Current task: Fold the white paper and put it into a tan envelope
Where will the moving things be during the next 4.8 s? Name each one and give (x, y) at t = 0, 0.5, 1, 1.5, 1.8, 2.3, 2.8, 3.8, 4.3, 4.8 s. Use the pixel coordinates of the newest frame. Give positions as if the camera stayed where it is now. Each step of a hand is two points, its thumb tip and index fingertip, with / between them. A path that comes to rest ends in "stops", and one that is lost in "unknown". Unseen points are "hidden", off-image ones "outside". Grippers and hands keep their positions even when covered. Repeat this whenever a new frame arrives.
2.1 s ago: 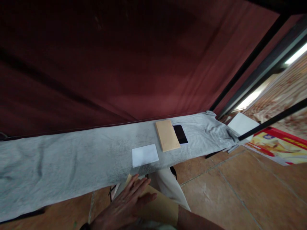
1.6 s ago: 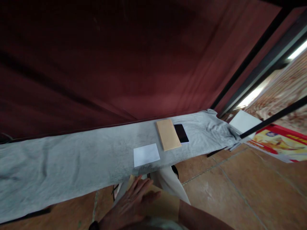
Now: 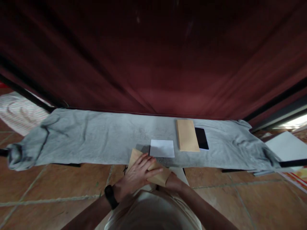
tan envelope: (149, 169) (144, 151) (147, 157) (149, 162) (148, 155) (138, 151) (131, 146) (132, 145) (135, 147) (136, 147)
left hand: (149, 179)/(163, 170) (147, 165)/(132, 139) unknown

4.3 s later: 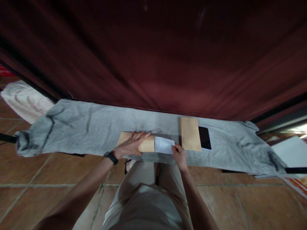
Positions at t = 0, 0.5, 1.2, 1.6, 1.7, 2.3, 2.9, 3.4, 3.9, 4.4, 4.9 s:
tan envelope: (137, 142) (138, 142) (138, 141) (140, 142) (141, 142) (141, 144) (142, 143) (141, 143) (141, 144) (141, 141) (143, 141)
left hand: (140, 154)/(149, 134) (142, 154)/(152, 135) (158, 161)/(160, 147) (136, 144)/(129, 134) (129, 140)/(121, 132) (151, 155)/(152, 142) (159, 166)/(165, 155) (158, 165)/(165, 156) (151, 159)/(155, 138) (151, 155)/(156, 134) (152, 154)/(157, 133)
right hand: (172, 146)/(170, 149) (169, 146)/(168, 151) (168, 146)/(166, 147) (169, 147)/(169, 147) (169, 147)/(169, 147) (168, 148)/(169, 148) (168, 149)/(170, 144) (167, 157)/(164, 150) (168, 155)/(168, 148) (167, 153)/(167, 144) (166, 147)/(165, 138)

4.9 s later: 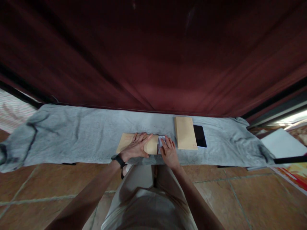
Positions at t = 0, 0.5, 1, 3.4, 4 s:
left hand: (148, 156)/(152, 135) (147, 157)/(152, 135) (149, 157)/(152, 137) (124, 139)/(119, 135) (127, 142)/(125, 141)
right hand: (162, 148)/(161, 139) (162, 145)/(162, 137) (161, 144)/(160, 137) (167, 146)/(166, 143) (167, 147)/(165, 143)

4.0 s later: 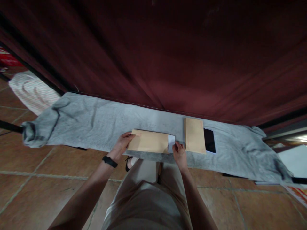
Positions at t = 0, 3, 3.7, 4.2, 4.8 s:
tan envelope: (148, 141) (157, 134) (157, 126) (157, 132) (157, 132)
folded white paper: (171, 143) hidden hidden (160, 145) (157, 148)
left hand: (137, 136)/(135, 135) (152, 132)/(152, 134) (152, 129)/(151, 128) (153, 133)/(153, 129) (153, 137)/(153, 132)
right hand: (175, 146)/(173, 142) (169, 143)/(169, 142) (165, 138)/(163, 137) (165, 147)/(165, 140) (164, 147)/(165, 144)

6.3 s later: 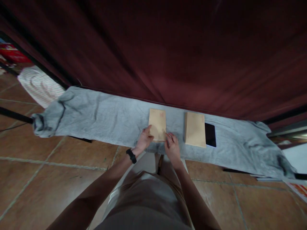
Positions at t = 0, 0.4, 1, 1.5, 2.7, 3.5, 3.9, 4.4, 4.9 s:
tan envelope: (157, 125) (157, 125) (157, 124) (157, 125) (157, 124) (160, 117) (163, 123) (160, 123) (160, 122)
right hand: (166, 141)/(165, 135) (161, 145)/(158, 138) (162, 147)/(159, 139) (164, 142)/(161, 141) (159, 147)/(159, 139) (162, 135)/(160, 135) (161, 136)/(159, 140) (163, 144)/(161, 138) (161, 145)/(160, 137)

